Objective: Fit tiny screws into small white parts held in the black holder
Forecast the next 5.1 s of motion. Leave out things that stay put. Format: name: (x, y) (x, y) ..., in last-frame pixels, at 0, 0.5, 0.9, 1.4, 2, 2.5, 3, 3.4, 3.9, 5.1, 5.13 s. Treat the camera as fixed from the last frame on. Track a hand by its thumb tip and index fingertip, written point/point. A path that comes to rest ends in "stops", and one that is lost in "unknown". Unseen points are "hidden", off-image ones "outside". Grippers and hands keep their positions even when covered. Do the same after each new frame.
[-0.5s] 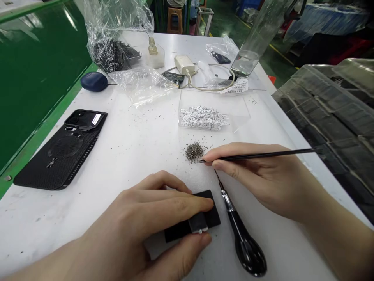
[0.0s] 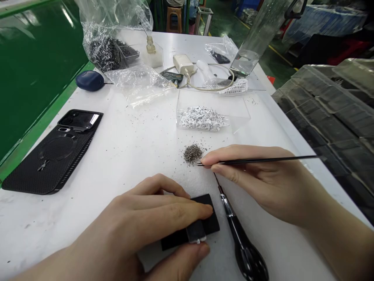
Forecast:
left hand: (196, 236)/(232, 227) (195, 235)/(224, 241) (192, 237)/(217, 249) (192, 235)/(227, 237) (196, 237)/(213, 252) (191, 234)/(213, 253) (200, 237)/(230, 241) (197, 240)/(207, 263) (198, 242)/(211, 267) (202, 242)/(205, 270) (203, 242)/(206, 268)
right hand: (210, 168)/(203, 167) (211, 167)/(204, 168) (211, 168)/(204, 169) (210, 167)/(204, 169) (211, 168)/(204, 168) (211, 168)/(203, 168) (242, 207)/(238, 215) unknown

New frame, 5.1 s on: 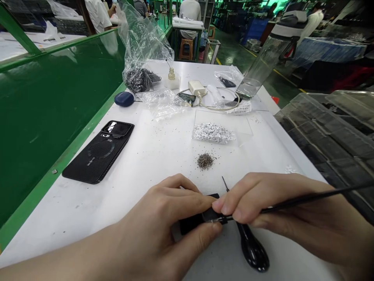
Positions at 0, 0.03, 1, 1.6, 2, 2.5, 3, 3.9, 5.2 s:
black tweezers: (292, 202) (292, 202) (291, 204) (289, 194) (284, 189) (288, 198) (308, 214) (258, 192) (258, 192)
screwdriver with black bulb handle: (248, 239) (248, 239) (248, 239) (248, 239) (248, 239) (248, 239) (248, 239) (242, 232) (257, 215)
left hand: (216, 221)/(218, 243) (217, 222)/(219, 242) (215, 221)/(218, 241) (216, 222)/(225, 233) (216, 222)/(224, 245) (215, 224)/(226, 234) (215, 225)/(240, 223) (211, 225)/(238, 215) (212, 227)/(232, 247)
right hand: (241, 227)/(232, 227) (241, 226)/(232, 227) (243, 228)/(234, 230) (240, 222)/(232, 224) (240, 219)/(232, 218) (243, 225)/(234, 228) (247, 237)/(232, 241) (240, 207)/(255, 212) (265, 205)/(275, 208)

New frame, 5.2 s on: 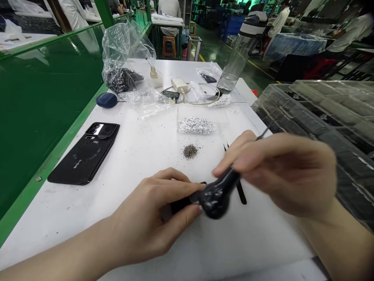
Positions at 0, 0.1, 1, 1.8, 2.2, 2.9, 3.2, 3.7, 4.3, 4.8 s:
screwdriver with black bulb handle: (225, 184) (209, 187) (230, 181) (230, 200) (225, 198) stops
small white part: hidden hidden hidden hidden hidden hidden hidden (250, 125) (200, 196) (200, 196)
left hand: (195, 205)/(212, 216) (192, 204)/(216, 209) (194, 206)/(211, 213) (191, 201)/(201, 210) (189, 195)/(205, 214) unknown
right hand: (228, 174)/(229, 172) (218, 181)/(218, 180) (223, 177)/(221, 172) (214, 187)/(220, 194) (232, 142)/(233, 150) (249, 152)/(248, 149) (249, 152)/(248, 148) (249, 129)/(255, 131) (211, 195)/(203, 205) (203, 193)/(197, 203)

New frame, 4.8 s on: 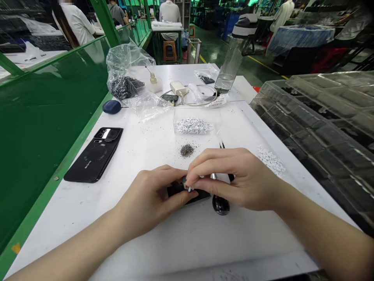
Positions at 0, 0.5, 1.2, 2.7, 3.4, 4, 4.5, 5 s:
black tweezers: (223, 147) (223, 147) (223, 147) (227, 143) (226, 144) (226, 145) (227, 145) (240, 143)
left hand: (192, 191)/(198, 186) (195, 192)/(200, 185) (187, 186)/(198, 182) (189, 190)/(205, 177) (189, 192)/(203, 179) (191, 193)/(205, 180) (187, 194)/(205, 180) (187, 192)/(206, 181)
right hand: (193, 185)/(187, 194) (191, 181)/(187, 189) (211, 152)/(208, 134) (198, 152)/(194, 150) (198, 152)/(194, 152) (198, 153)/(194, 153) (198, 153)/(194, 153) (206, 163)/(203, 165)

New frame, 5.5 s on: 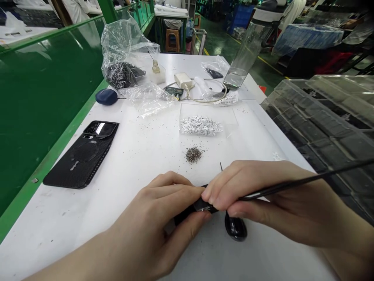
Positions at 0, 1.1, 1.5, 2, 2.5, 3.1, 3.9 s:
black tweezers: (286, 186) (283, 189) (283, 193) (280, 192) (281, 189) (273, 188) (288, 196)
left hand: (198, 210)/(219, 214) (203, 211)/(210, 221) (203, 211)/(209, 221) (204, 213)/(208, 226) (203, 214)/(207, 227) (204, 213)/(207, 228) (203, 212)/(211, 224)
right hand: (221, 217)/(216, 220) (225, 222)/(218, 218) (225, 225)/(218, 218) (223, 224)/(213, 221) (225, 224)/(218, 221) (225, 221)/(215, 220) (225, 230)/(213, 229)

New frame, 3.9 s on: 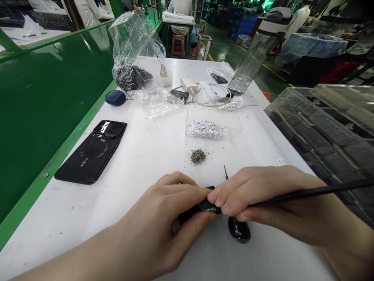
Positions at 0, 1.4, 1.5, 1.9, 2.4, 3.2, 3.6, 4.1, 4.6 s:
black tweezers: (292, 196) (283, 193) (285, 193) (292, 152) (254, 150) (254, 154) (255, 153) (252, 156) (252, 156)
left hand: (208, 211)/(215, 223) (210, 209)/(214, 222) (209, 210)/(214, 223) (202, 208)/(232, 201) (201, 211)/(232, 198) (207, 212)/(235, 196) (207, 212)/(233, 201) (211, 209)/(229, 211) (208, 210)/(226, 211)
right hand: (232, 227)/(220, 226) (229, 221)/(220, 219) (230, 221)/(220, 221) (231, 160)/(230, 157) (215, 157)/(211, 159) (213, 160)/(209, 160) (215, 159)/(211, 160) stops

